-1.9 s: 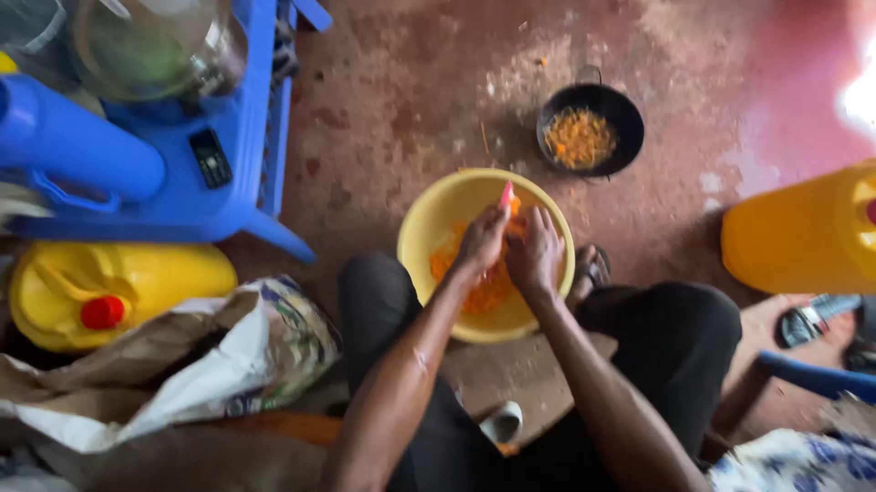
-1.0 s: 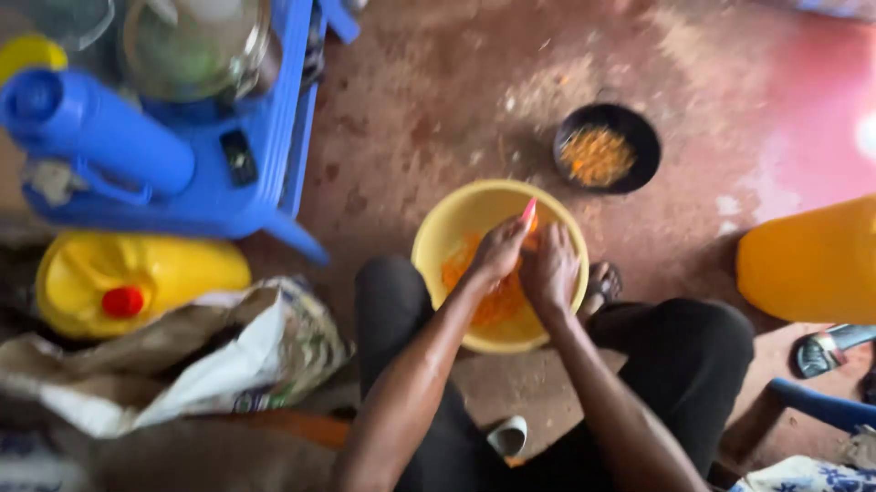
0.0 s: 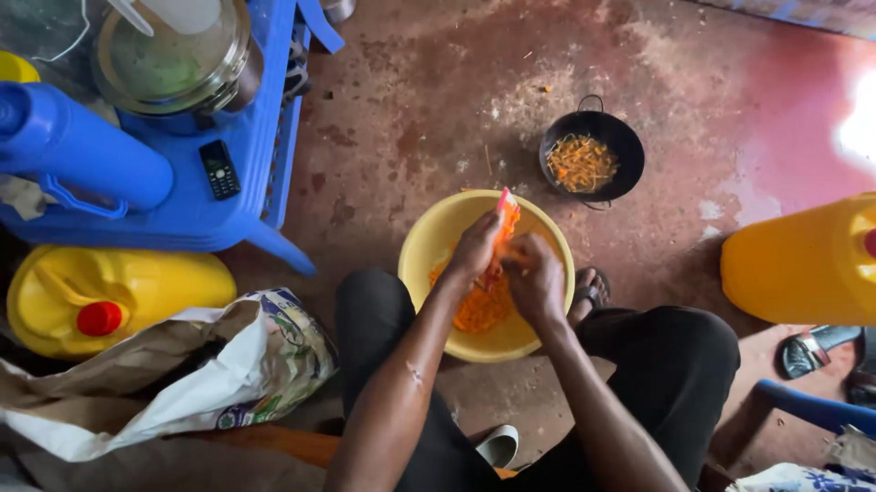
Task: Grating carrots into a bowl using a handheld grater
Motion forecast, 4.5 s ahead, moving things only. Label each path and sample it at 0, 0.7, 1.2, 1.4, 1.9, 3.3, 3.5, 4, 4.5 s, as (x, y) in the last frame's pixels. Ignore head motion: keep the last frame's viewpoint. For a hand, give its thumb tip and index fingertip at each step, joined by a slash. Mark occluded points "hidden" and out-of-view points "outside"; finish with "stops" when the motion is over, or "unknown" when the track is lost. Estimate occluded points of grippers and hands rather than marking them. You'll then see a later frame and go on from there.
pink handheld grater: (500, 232) (510, 238) (507, 230) (511, 236) (513, 233) (517, 245) (510, 241) (515, 245) (516, 244)
peeled carrot: (512, 254) (531, 246) (517, 248) (521, 249) (521, 242) (522, 259) stops
left hand: (505, 214)/(511, 209) (512, 216)/(519, 209) (509, 216)/(516, 209) (516, 223)/(520, 216) (521, 220)/(525, 212) (523, 237)/(527, 231) (521, 232)/(523, 226) (524, 236)/(528, 236) (525, 234)/(530, 237)
right hand: (501, 260)/(509, 251) (515, 247)/(520, 231) (514, 253)/(518, 247) (516, 252)/(521, 246) (523, 245)/(527, 239) (521, 264)/(528, 263) (518, 253)/(523, 250) (521, 260)/(530, 255) (522, 259)/(530, 254)

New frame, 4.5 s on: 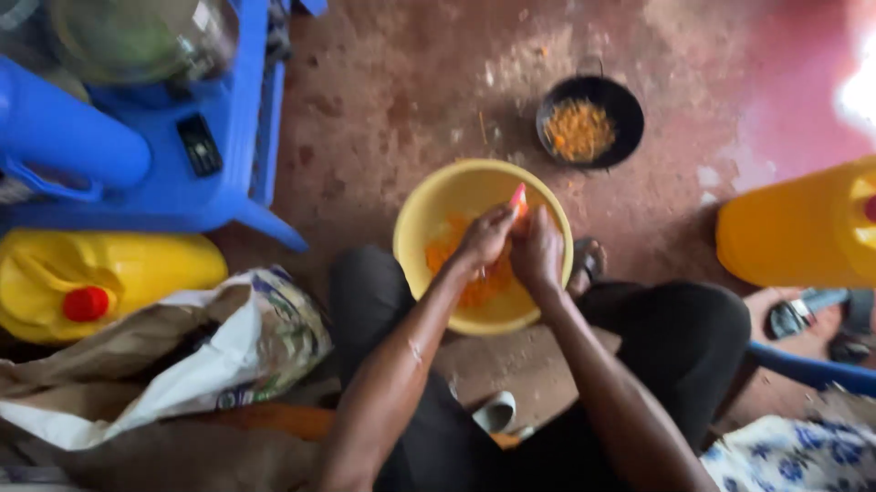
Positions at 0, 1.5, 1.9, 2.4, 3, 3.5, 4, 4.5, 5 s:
pink handheld grater: (513, 217) (510, 212) (507, 230) (501, 250) (519, 253) (511, 240) (516, 243) (520, 234) (527, 228)
peeled carrot: (520, 227) (532, 204) (532, 247) (521, 289) (535, 260) (523, 263) (523, 267) (523, 257) (532, 244)
left hand: (522, 207)/(527, 209) (513, 185)/(518, 176) (503, 202)/(513, 197) (492, 217)/(505, 227) (520, 231)/(528, 220) (513, 219)/(520, 208) (521, 223)/(528, 213) (521, 223)/(530, 214) (528, 219)/(534, 213)
right hand: (520, 232)/(528, 227) (528, 202)/(528, 190) (518, 250)/(524, 230) (503, 290)/(510, 271) (542, 253)/(550, 253) (517, 270)/(521, 258) (522, 268)/(524, 264) (520, 261)/(528, 253) (532, 239)/(534, 241)

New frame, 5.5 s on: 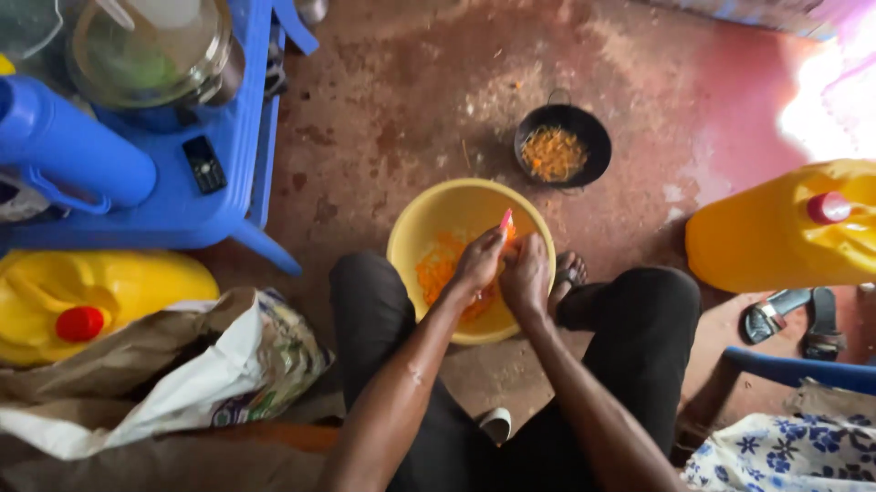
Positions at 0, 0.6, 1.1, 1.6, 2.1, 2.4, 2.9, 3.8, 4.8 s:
pink handheld grater: (504, 239) (501, 237) (503, 240) (503, 250) (488, 244) (484, 235) stops
left hand: (508, 230)/(513, 225) (502, 227)/(508, 223) (508, 231)/(511, 228) (510, 242)/(513, 244) (480, 221)/(485, 217) (483, 216)/(486, 210) (485, 215)/(491, 211) (494, 222)/(499, 212) (489, 222)/(493, 214)
right hand: (509, 250)/(516, 249) (502, 260)/(504, 261) (509, 256)/(511, 255) (517, 254)/(520, 255) (499, 251)/(506, 238) (492, 253)/(498, 234) (491, 255)/(496, 240) (504, 251)/(503, 249) (494, 259)/(490, 263)

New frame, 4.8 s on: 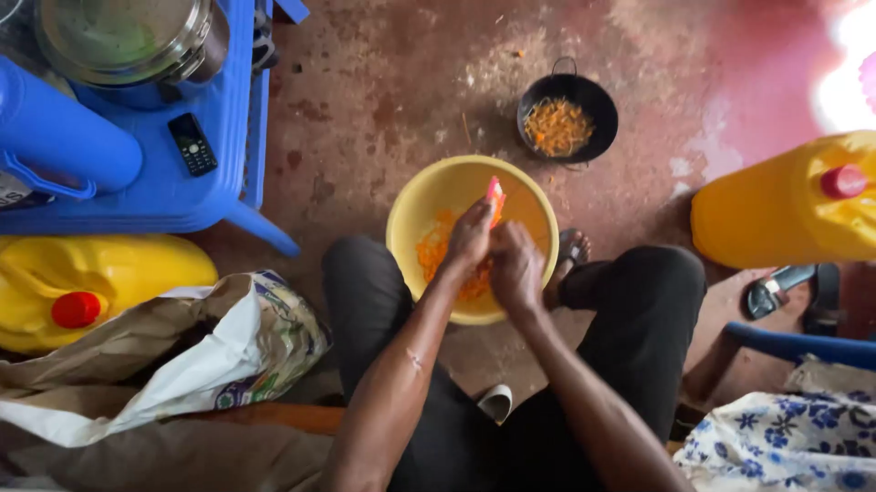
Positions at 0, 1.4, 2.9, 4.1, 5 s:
pink handheld grater: (493, 213) (498, 216) (497, 217) (502, 215) (508, 223)
peeled carrot: hidden hidden (545, 207) (511, 233) (519, 228)
left hand: (492, 202)/(496, 193) (499, 199)/(502, 192) (493, 196)/(499, 187) (502, 197)/(506, 185) (511, 206)/(515, 195)
right hand: (497, 241)/(493, 245) (485, 257)/(500, 253) (555, 203)/(545, 198) (510, 237)/(510, 233) (521, 229)/(519, 226)

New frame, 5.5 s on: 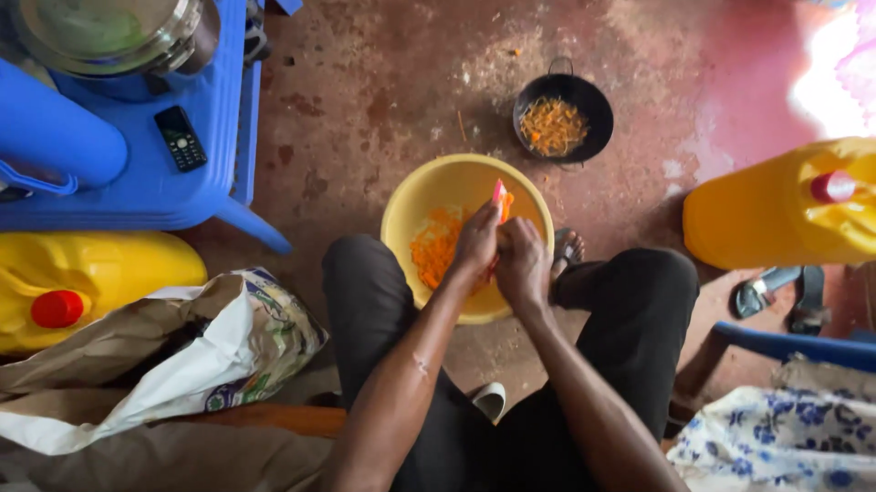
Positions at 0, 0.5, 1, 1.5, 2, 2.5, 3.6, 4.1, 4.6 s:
peeled carrot: (502, 239) hidden hidden hidden (526, 215) (513, 229) hidden hidden hidden
right hand: (508, 238)/(502, 238) (501, 239)/(502, 252) (510, 229)/(512, 240) (508, 224)/(512, 233) (530, 219)/(532, 209) (510, 230)/(512, 218) (507, 218)/(542, 209) (498, 236)/(502, 243) (495, 248)/(504, 258)

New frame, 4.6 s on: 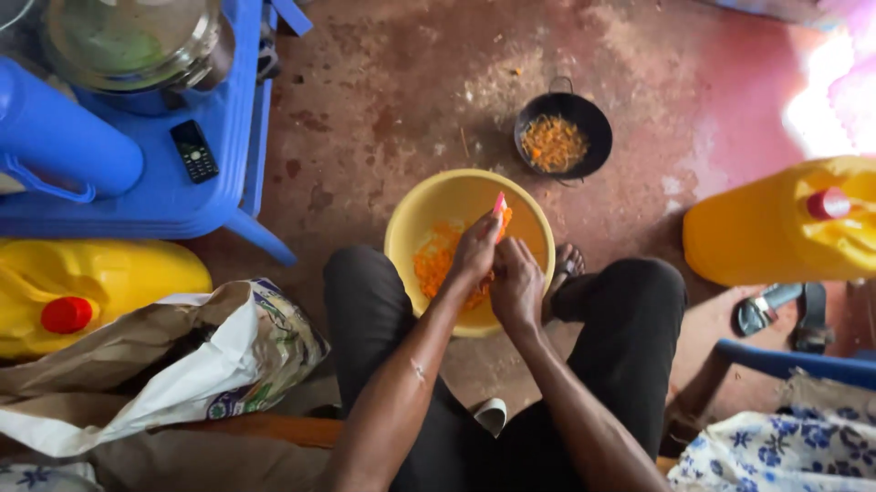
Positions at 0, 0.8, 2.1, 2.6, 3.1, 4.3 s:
pink handheld grater: (498, 228) (498, 228) (495, 231) (491, 227) (490, 227) (482, 217)
left hand: (501, 213)/(505, 206) (504, 215)/(506, 208) (496, 210)/(504, 204) (489, 205)/(494, 200) (488, 205)/(491, 201) (496, 209)/(483, 221)
right hand: (491, 259)/(500, 268) (500, 246)/(503, 257) (522, 229)/(522, 219) (507, 238)/(509, 228) (503, 237)/(506, 230) (514, 252)/(521, 251)

